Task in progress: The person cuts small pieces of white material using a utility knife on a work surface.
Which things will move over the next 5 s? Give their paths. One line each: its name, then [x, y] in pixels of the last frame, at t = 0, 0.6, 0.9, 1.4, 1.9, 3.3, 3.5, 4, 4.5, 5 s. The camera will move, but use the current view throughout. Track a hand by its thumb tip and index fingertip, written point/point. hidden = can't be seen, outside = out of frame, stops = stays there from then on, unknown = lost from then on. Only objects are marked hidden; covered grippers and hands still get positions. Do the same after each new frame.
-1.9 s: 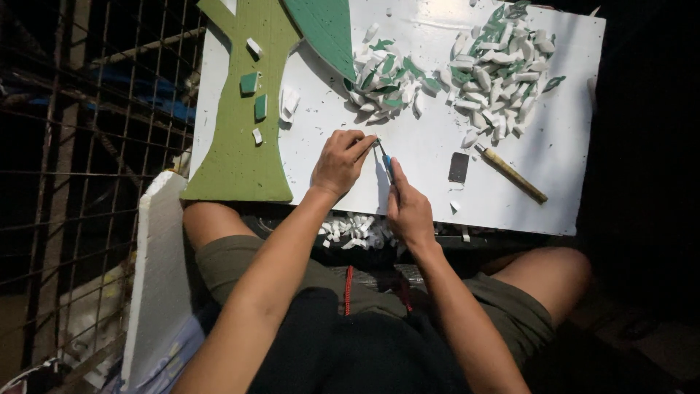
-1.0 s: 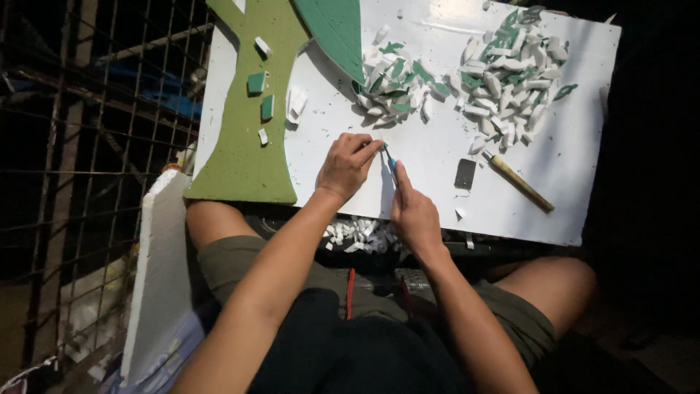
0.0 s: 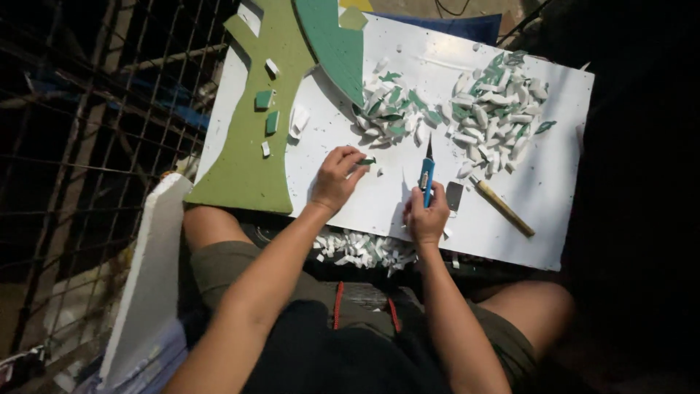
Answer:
blue utility knife: [427, 175] [423, 177] [422, 175] [423, 175] [423, 175] [412, 174] [395, 176] [383, 171] stops
green and white foam leaf: [366, 161] [360, 154] [351, 138] [354, 130] stops
small green-faced white foam piece: [300, 118] [300, 118] [300, 118] [300, 118] [300, 118] [370, 152] stops
left hand: [367, 167]/[365, 156] [363, 164]/[352, 148] [349, 145]/[349, 135] [345, 126]/[350, 118] [374, 228]/[370, 226] [369, 155]/[367, 144] stops
right hand: [414, 189]/[417, 185] [413, 190]/[414, 187] [414, 190]/[415, 186] [413, 190]/[415, 188] [414, 190]/[415, 188] [408, 192]/[414, 171] [395, 201]/[401, 168] [388, 200]/[387, 168] stops

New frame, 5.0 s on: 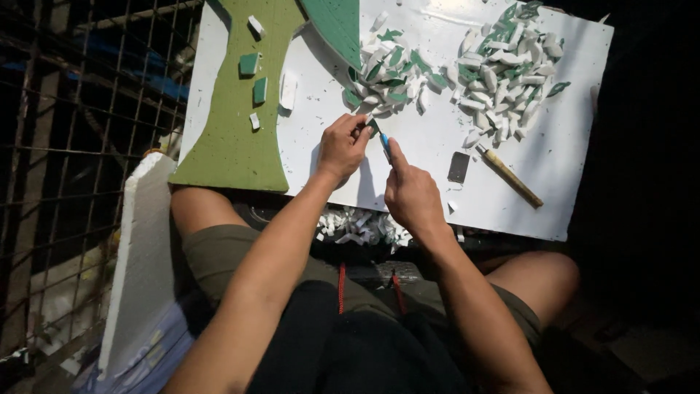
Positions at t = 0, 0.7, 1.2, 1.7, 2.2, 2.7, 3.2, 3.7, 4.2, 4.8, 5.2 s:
blue utility knife: [385, 143] [383, 141] [384, 142] [383, 142] [382, 141] [384, 143] [380, 141] [380, 140] [398, 152] [391, 155] [392, 157]

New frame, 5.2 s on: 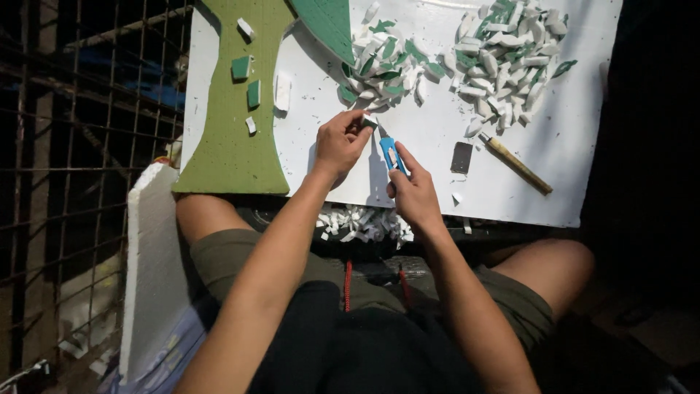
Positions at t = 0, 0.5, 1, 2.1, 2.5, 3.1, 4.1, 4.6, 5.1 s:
blue utility knife: [390, 153] [389, 156] [384, 150] [392, 158] [406, 131] [408, 116] [398, 151] stops
right hand: [395, 171]/[395, 144] [391, 174]/[392, 146] [385, 169]/[385, 138] [393, 180]/[396, 151] [387, 148]/[400, 133] [385, 128]/[401, 119] [398, 167]/[404, 138] stops

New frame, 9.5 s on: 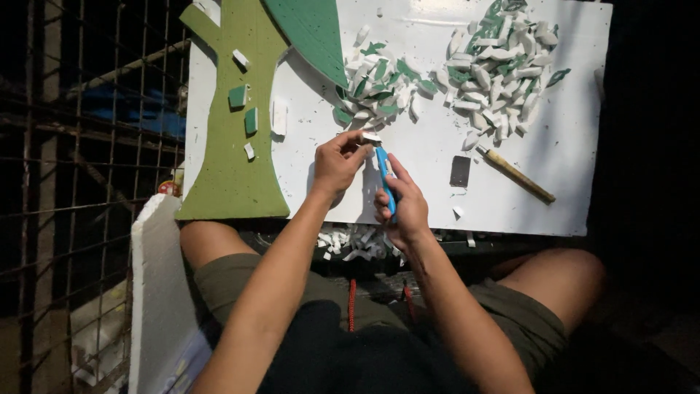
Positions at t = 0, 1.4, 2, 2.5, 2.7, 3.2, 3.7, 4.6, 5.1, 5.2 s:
blue utility knife: [385, 173] [379, 173] [414, 147] [384, 141] [361, 136] [396, 185] [371, 186] stops
small green-faced white foam piece: [370, 138] [366, 142] [364, 144] [327, 135] [328, 138] [346, 140] [351, 142] stops
left hand: [369, 149]/[365, 137] [367, 149]/[365, 141] [366, 150]/[364, 131] [328, 139]/[320, 127] [331, 142]/[322, 127] [349, 144]/[342, 136] [351, 146]/[348, 139] stops
right hand: [389, 176]/[392, 154] [382, 177]/[388, 156] [399, 164]/[406, 155] [370, 154]/[379, 147] [355, 149]/[365, 140] [381, 203]/[394, 193] [374, 179]/[370, 168] stops

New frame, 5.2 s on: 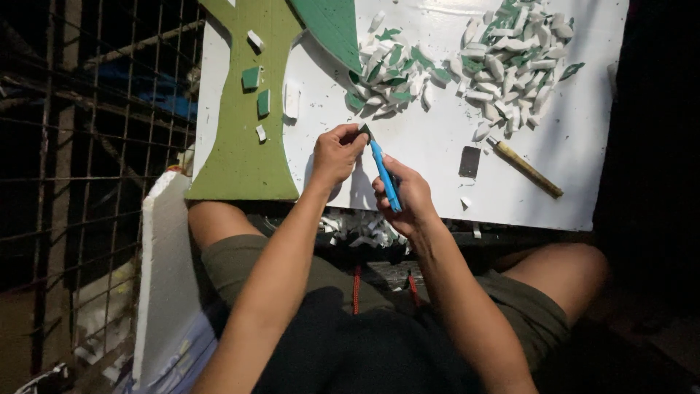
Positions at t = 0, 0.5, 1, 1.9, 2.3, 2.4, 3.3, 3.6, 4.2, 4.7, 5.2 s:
blue utility knife: [383, 170] [381, 166] [387, 156] [375, 155] [399, 155] [413, 147] [413, 181] [427, 181] [421, 170] [403, 162] [397, 164]
small green-faced white foam piece: [364, 131] [365, 131] [364, 131] [363, 133] [363, 128] [365, 127] [368, 133] [379, 133] stops
left hand: [366, 135]/[361, 128] [365, 137]/[363, 130] [363, 136]/[360, 126] [365, 139]/[362, 128] [364, 135]/[360, 125] [365, 135]/[362, 126] [368, 139]/[364, 130] [374, 135]/[375, 130] [371, 130]/[372, 124] [374, 136]/[375, 128] [376, 135]/[376, 129]
right hand: [386, 158]/[378, 155] [383, 154]/[376, 151] [383, 173]/[389, 145] [372, 173]/[378, 147] [384, 174]/[395, 153] [400, 163]/[404, 156] [398, 195]/[409, 192] [408, 192]/[413, 192] [406, 180]/[408, 178] [403, 178]/[408, 155] [397, 180]/[401, 152]

